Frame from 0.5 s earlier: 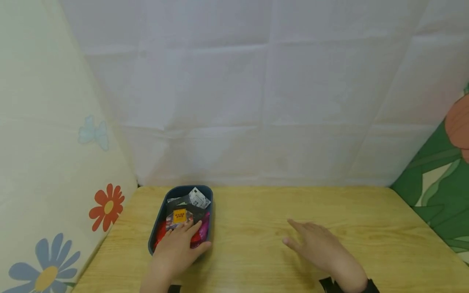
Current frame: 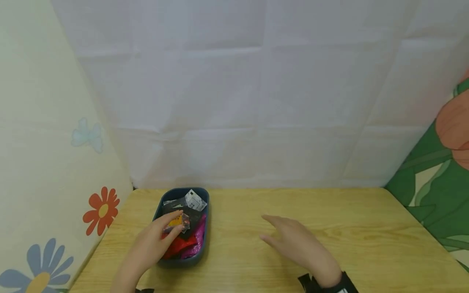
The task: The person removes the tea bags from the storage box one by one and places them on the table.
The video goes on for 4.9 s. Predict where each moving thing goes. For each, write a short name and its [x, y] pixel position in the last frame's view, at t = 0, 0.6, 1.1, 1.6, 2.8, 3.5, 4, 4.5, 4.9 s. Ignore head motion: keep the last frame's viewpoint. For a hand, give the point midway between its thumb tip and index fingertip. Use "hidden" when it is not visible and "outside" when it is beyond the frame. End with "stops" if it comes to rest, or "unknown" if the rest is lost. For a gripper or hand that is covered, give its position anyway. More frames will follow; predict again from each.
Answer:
dark tea bag with orange label: [177, 220] [177, 220] [177, 220] [170, 217] [184, 211] [219, 196] [232, 203] [227, 206] [227, 205]
left hand: [194, 221] [161, 216] [163, 223] stops
right hand: [269, 227] [224, 236] [186, 235] [179, 228] [203, 213] [237, 197] [247, 207] [244, 210] [235, 203]

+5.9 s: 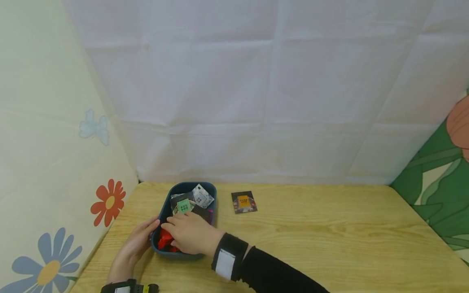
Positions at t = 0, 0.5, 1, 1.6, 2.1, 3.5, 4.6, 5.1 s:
short red tea packet: [165, 238] [165, 236] [165, 234] [171, 233] [208, 216] [272, 198] hidden [274, 199]
right hand: [176, 236] [177, 241] [177, 241] [184, 232] [224, 220] [289, 203] [257, 191] [232, 199]

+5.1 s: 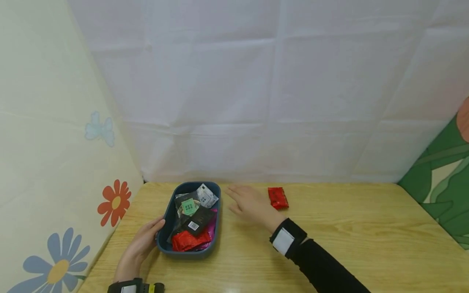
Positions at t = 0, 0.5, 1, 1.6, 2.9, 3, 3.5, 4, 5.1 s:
black tea bag with barcode: [199, 221] [199, 221] [192, 226] [191, 224] [205, 216] [209, 214] [237, 204] [263, 200] [300, 198]
right hand: [236, 199] [205, 223] [195, 230] [204, 225] [220, 215] [225, 213] [251, 204] [279, 200] [318, 201]

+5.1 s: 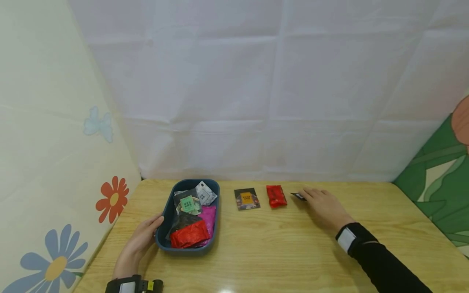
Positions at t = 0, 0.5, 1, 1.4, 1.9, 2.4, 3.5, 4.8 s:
black tea bag with barcode: [299, 196] [299, 202] [303, 206] stops
long red tea packet: [190, 235] [190, 235] [190, 235] [190, 235] [190, 235] [190, 235] [183, 237] [185, 223]
right hand: [316, 199] [311, 205] [307, 206] [299, 202] [279, 195] [244, 202] [194, 233] [197, 224]

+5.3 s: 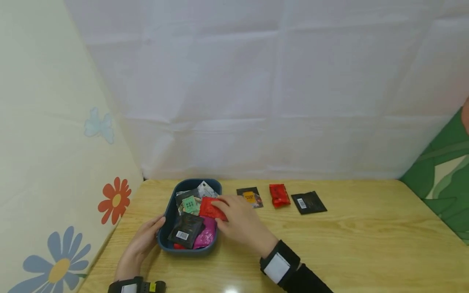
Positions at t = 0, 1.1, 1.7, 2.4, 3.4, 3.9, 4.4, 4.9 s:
long red tea packet: [213, 208] [273, 195] [305, 191] [331, 193] [331, 196] [344, 203] stops
right hand: [223, 211] [286, 198] [319, 194] [347, 197] [342, 197] [323, 198] [300, 197] [280, 196]

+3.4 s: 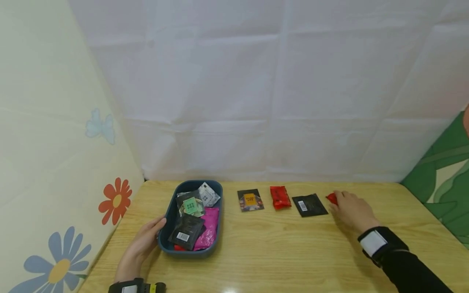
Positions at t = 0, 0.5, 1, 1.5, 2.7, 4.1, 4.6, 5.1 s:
long red tea packet: [333, 199] [346, 206] stops
right hand: [343, 200] [324, 200] [301, 199] [281, 198] [222, 207] [191, 241] [192, 239] [194, 233]

